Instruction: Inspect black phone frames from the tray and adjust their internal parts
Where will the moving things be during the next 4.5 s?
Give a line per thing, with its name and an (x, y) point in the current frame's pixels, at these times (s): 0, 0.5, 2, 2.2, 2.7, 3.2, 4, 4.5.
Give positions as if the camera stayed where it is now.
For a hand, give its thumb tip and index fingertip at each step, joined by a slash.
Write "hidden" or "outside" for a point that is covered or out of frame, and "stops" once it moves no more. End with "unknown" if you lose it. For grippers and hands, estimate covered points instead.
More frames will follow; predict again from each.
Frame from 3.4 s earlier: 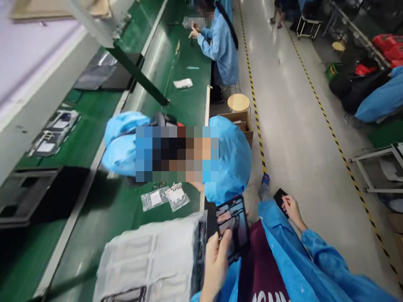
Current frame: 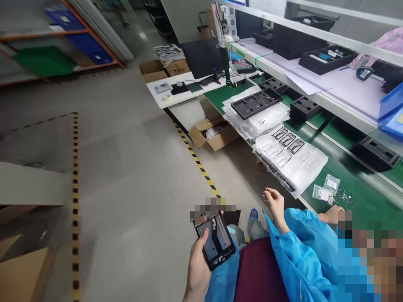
black phone frame: (215, 238) hidden (256, 87) (256, 81) (254, 78) (255, 74) stops
teal tweezers: hidden hidden (266, 90) (279, 90) (267, 84) (267, 75) (263, 70) (260, 70)
right hand: (267, 192)/(266, 191) (267, 143)/(267, 147) (265, 90)/(264, 96) (281, 81)/(278, 86) (261, 70)/(263, 71) (257, 63)/(261, 61) (255, 69)/(256, 58) (255, 68)/(255, 58)

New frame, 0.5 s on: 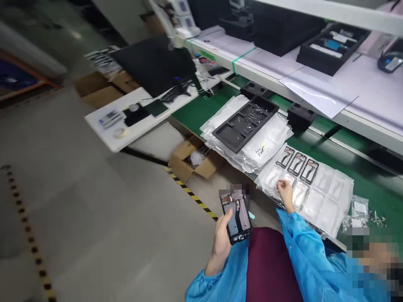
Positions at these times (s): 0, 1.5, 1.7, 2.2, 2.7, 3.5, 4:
black phone frame: hidden (252, 120) (249, 112) (247, 109) (248, 105) stops
teal tweezers: hidden (269, 123) (292, 124) (269, 114) (273, 109) (267, 107) (263, 108)
right hand: (276, 179)/(277, 183) (266, 121)/(266, 128) (296, 113)/(291, 118) (258, 96)/(262, 97) (251, 92)/(258, 86) (251, 104)/(250, 84) (250, 101)/(247, 84)

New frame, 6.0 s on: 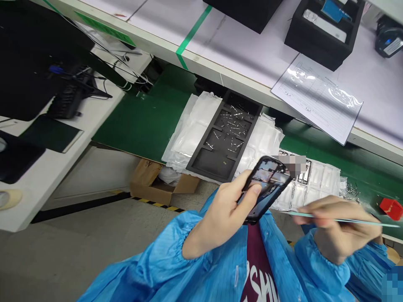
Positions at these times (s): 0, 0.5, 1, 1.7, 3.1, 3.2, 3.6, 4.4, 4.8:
black phone frame: (266, 189) (278, 192) (280, 193) (285, 199) (284, 206) (284, 206) (272, 184) (292, 200) (294, 199)
teal tweezers: (340, 221) (332, 230) (329, 234) (340, 245) (339, 249) (339, 244) (352, 257) (288, 250) (286, 256)
left hand: (261, 185)/(259, 197) (266, 196)/(273, 199) (269, 198)/(269, 209) (271, 205)/(273, 214) (271, 210)/(271, 222) (272, 210)/(272, 222) (261, 195)/(269, 191) (266, 206)/(297, 193) (270, 205)/(297, 190)

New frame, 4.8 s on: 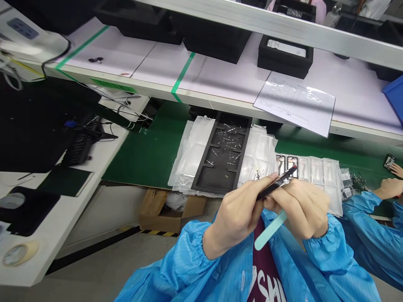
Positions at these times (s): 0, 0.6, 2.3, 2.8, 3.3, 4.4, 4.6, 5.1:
black phone frame: (276, 184) (274, 182) (266, 188) (269, 192) (263, 192) (264, 198) (266, 199) (268, 203)
teal tweezers: (275, 226) (297, 232) (353, 203) (336, 192) (302, 187) (308, 218) (311, 220) (313, 219)
left hand: (261, 195)/(277, 176) (262, 193)/(272, 183) (260, 182)/(266, 187) (260, 189)/(264, 195) (257, 187)/(261, 192) (258, 195)/(261, 203) (260, 198)/(263, 205) (262, 201)/(267, 205)
right hand: (268, 196)/(264, 194) (274, 193)/(269, 192) (348, 204)/(304, 188) (350, 192)/(301, 211) (308, 174)/(285, 188) (279, 209)/(271, 203) (282, 212)/(274, 204) (286, 206)/(274, 209)

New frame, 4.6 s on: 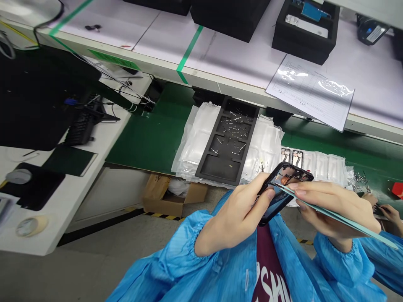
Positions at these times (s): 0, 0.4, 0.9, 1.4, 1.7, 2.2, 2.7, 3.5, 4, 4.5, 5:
black phone frame: (281, 191) (282, 195) (287, 201) (285, 198) (287, 195) (290, 195) (285, 192) (282, 194) stops
teal tweezers: (336, 216) (341, 216) (345, 221) (346, 228) (347, 233) (350, 245) (350, 222) (342, 216) (342, 222) (345, 232) (344, 238)
left hand: (275, 190)/(276, 197) (277, 193)/(280, 198) (279, 200)/(279, 212) (277, 196)/(275, 207) (276, 199)/(282, 206) (277, 201)/(289, 203) (275, 196)/(285, 196) (275, 197)/(281, 204) (278, 196)/(279, 206) (278, 196)/(279, 208) (277, 197)/(284, 202)
right hand: (298, 205)/(294, 197) (305, 200)/(295, 202) (312, 208)/(298, 209) unknown

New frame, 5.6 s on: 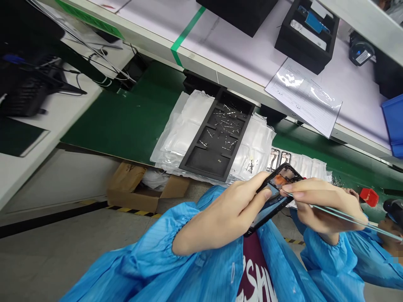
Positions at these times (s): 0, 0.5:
teal tweezers: (341, 216) (334, 229)
left hand: (273, 189)/(272, 200) (277, 180)/(283, 183)
right hand: (297, 196)/(294, 198) (292, 183)/(282, 182)

